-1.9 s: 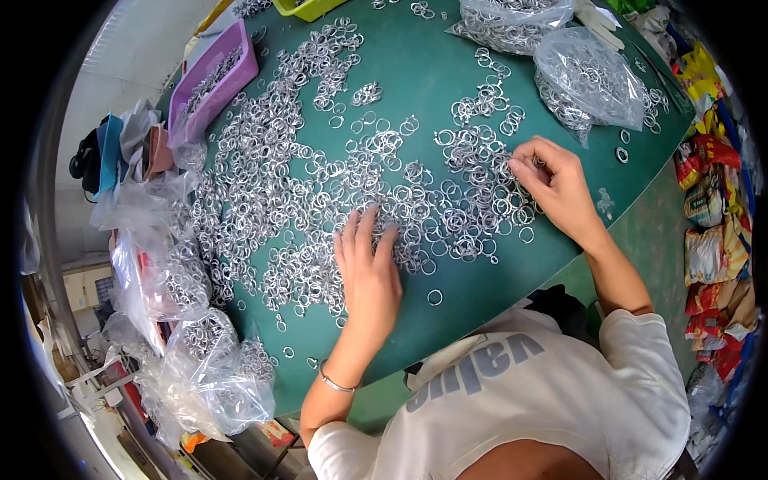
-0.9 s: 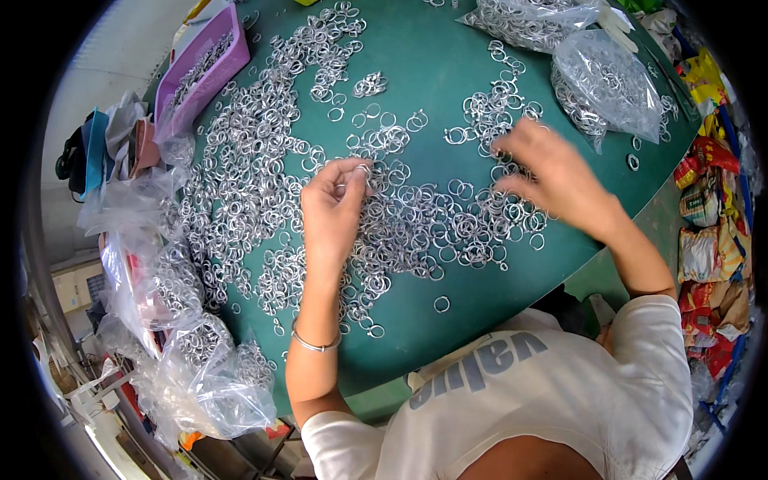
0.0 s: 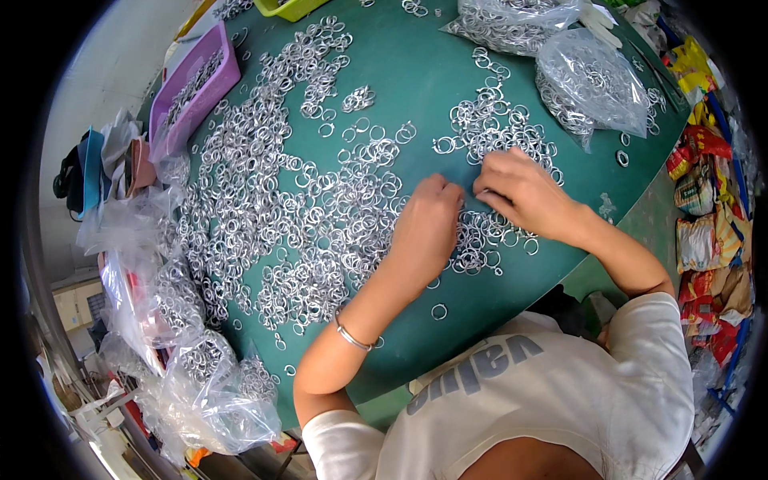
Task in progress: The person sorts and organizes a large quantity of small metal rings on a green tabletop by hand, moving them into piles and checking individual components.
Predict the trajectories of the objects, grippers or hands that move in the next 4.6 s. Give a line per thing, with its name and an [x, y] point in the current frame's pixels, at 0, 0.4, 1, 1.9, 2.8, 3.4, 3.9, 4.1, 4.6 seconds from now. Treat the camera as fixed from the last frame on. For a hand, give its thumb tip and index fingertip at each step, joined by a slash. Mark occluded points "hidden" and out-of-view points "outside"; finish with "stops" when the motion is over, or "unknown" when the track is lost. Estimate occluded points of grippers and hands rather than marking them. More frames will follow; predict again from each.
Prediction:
bunch of silver metal rings: hidden hidden hidden hidden [553, 194] [551, 174] [547, 155] [541, 161] [493, 162]
small bunch of silver metal rings: hidden hidden hidden hidden hidden hidden [461, 154] [470, 156] [449, 177]
left hand: [455, 202]/[459, 192] [421, 183]/[433, 164] [451, 151]/[444, 129] [474, 175]/[475, 138] [423, 183]/[423, 177] [474, 162]/[470, 134] [458, 150]/[463, 149] [464, 150]/[469, 150] [490, 176]/[485, 166]
right hand: [487, 201]/[483, 191] [464, 175]/[464, 146] [484, 122]/[492, 113] [548, 192]/[545, 143] [554, 213]/[557, 185] [547, 150]/[553, 143] [545, 157]/[535, 165] [542, 154]/[523, 157] [501, 162]/[503, 169]

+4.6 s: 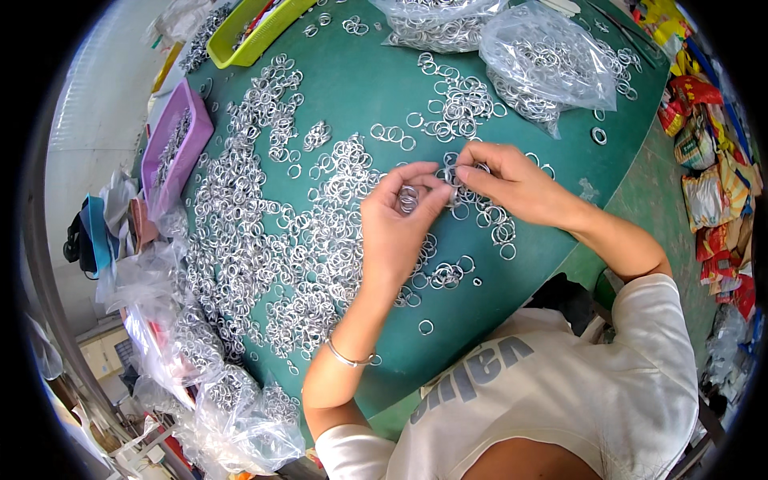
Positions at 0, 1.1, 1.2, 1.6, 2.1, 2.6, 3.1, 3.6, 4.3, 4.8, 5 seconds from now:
bunch of silver metal rings: [450, 174] [455, 194] [454, 195] [449, 200] [448, 210] [452, 210] [457, 231] [459, 192] [459, 206] [465, 224] [461, 221]
small bunch of silver metal rings: [407, 199] [411, 220] [415, 220] [414, 224] [427, 233] hidden hidden hidden [416, 216] [430, 221] [429, 223]
left hand: [448, 190]/[443, 180] [443, 197]/[443, 190] [442, 195]/[448, 193] [436, 196]/[447, 201] [422, 192]/[438, 215] [449, 222]/[451, 211] [445, 227]/[445, 240] [410, 203]/[433, 207] [399, 203]/[424, 205] [411, 211]/[435, 215] [419, 220]/[430, 218]
right hand: [457, 173]/[465, 177] [459, 192]/[460, 195] [459, 193]/[456, 195] [459, 202]/[449, 187] [457, 202]/[456, 205] [460, 211]/[465, 216] [465, 234]/[472, 229] [462, 189]/[463, 184] [458, 202]/[463, 217] [440, 243]/[443, 240] [440, 233]/[436, 238]

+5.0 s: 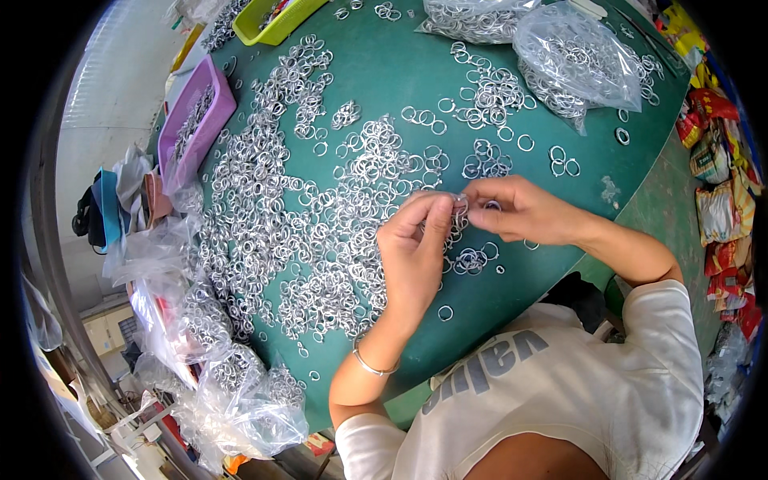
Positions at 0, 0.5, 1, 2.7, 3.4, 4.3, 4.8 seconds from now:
bunch of silver metal rings: [490, 206] [477, 212] [470, 227] [528, 185] [560, 143] [568, 133] [580, 144]
small bunch of silver metal rings: [458, 206] hidden hidden [456, 229] hidden hidden hidden
left hand: [449, 202]/[459, 202] [457, 221]/[463, 208] [460, 219]/[470, 226] [453, 235]/[460, 190] [453, 202]/[461, 184] [441, 113]/[435, 93] [428, 115]/[428, 108]
right hand: [470, 217]/[463, 222] [478, 213]/[487, 224] [477, 230]/[491, 226] [530, 185]/[507, 168] [558, 117]/[546, 125] [545, 141]/[544, 134] [565, 175]/[569, 161]

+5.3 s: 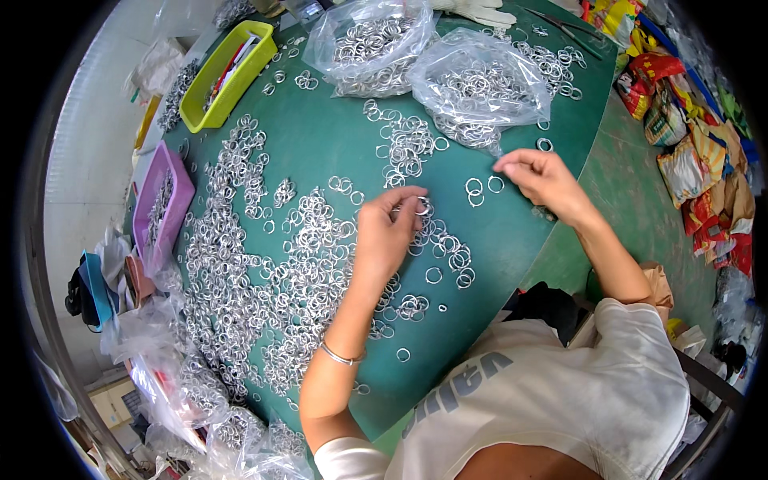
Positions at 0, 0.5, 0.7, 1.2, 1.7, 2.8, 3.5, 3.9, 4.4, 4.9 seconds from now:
bunch of silver metal rings: [510, 178] [523, 187] [513, 190] [487, 199] [488, 184] hidden hidden hidden hidden hidden
small bunch of silver metal rings: [420, 206] [425, 208] [419, 208] [410, 230] hidden hidden hidden hidden hidden hidden
left hand: [413, 199]/[423, 192] [418, 206]/[425, 194] [411, 207]/[419, 195] [403, 205]/[426, 197] [414, 209]/[413, 192] [359, 154]/[369, 149] [362, 143]/[347, 132] [351, 138]/[346, 132] [377, 200]/[364, 180] [376, 213]/[366, 196]
right hand: [510, 171]/[505, 171] [507, 164]/[522, 178] [479, 194]/[496, 185] [471, 174]/[467, 185] [478, 164]/[475, 169] [419, 155]/[419, 146] [422, 149]/[416, 140] [424, 156]/[401, 144] [438, 161]/[432, 143] [443, 203]/[438, 192]

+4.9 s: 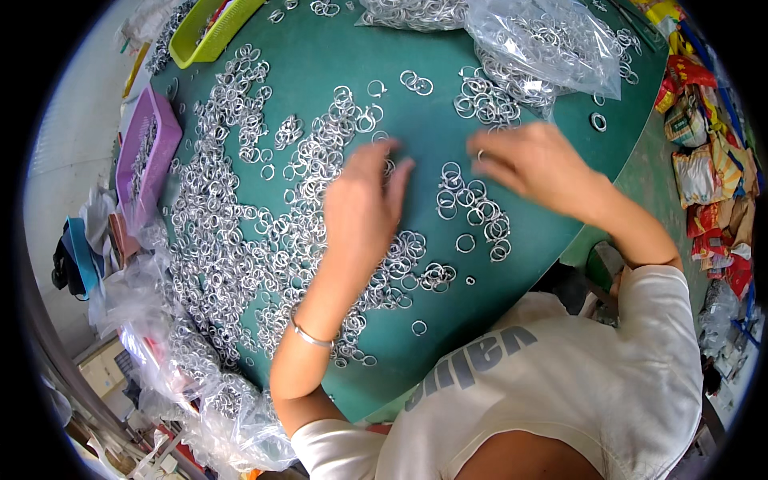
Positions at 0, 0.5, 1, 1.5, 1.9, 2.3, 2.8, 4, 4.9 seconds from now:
bunch of silver metal rings: hidden [531, 184] [514, 171] [523, 171] [531, 172] [538, 172] hidden hidden hidden
left hand: [403, 163]/[392, 142] [443, 230]/[431, 202] [438, 216]/[424, 196] [440, 210]/[424, 190] [432, 199]/[418, 182] [464, 234]/[452, 211] [464, 244]/[457, 230] [430, 237]/[419, 215] [350, 320]/[333, 311]
right hand: [484, 162]/[481, 148] [518, 163]/[520, 172] [476, 181]/[478, 172] [457, 171]/[454, 158] [460, 187]/[456, 163] [528, 148]/[513, 151] [497, 192]/[491, 174] [511, 227]/[497, 221] [442, 250]/[438, 236]

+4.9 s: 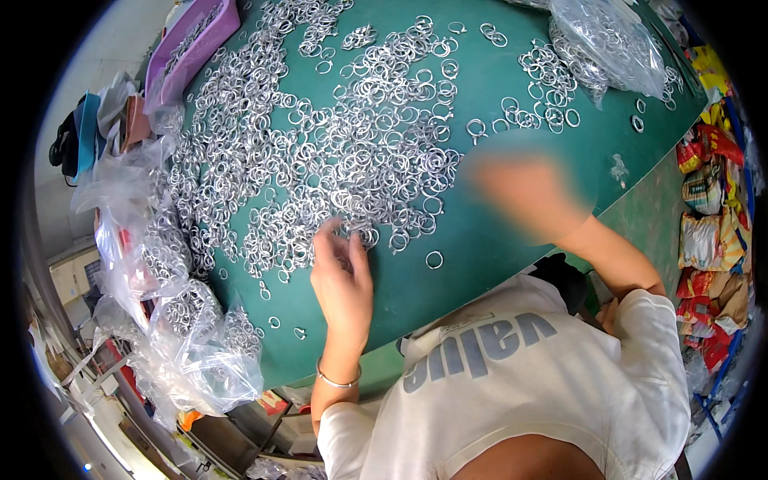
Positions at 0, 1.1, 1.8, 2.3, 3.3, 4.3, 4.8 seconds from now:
bunch of silver metal rings: hidden hidden [494, 220] [526, 168] [515, 157] [541, 155] hidden
left hand: [359, 238]/[344, 223] [415, 258]/[416, 252] [422, 242]/[443, 244] [421, 224]/[439, 227] [401, 168]/[389, 152] [439, 218]/[429, 195] [438, 221]/[426, 196]
right hand: [479, 186]/[479, 171] [496, 156]/[494, 145] [471, 202]/[462, 208] [499, 142]/[512, 164] [486, 143]/[473, 149] [534, 125]/[511, 144] [616, 15]/[606, 14]

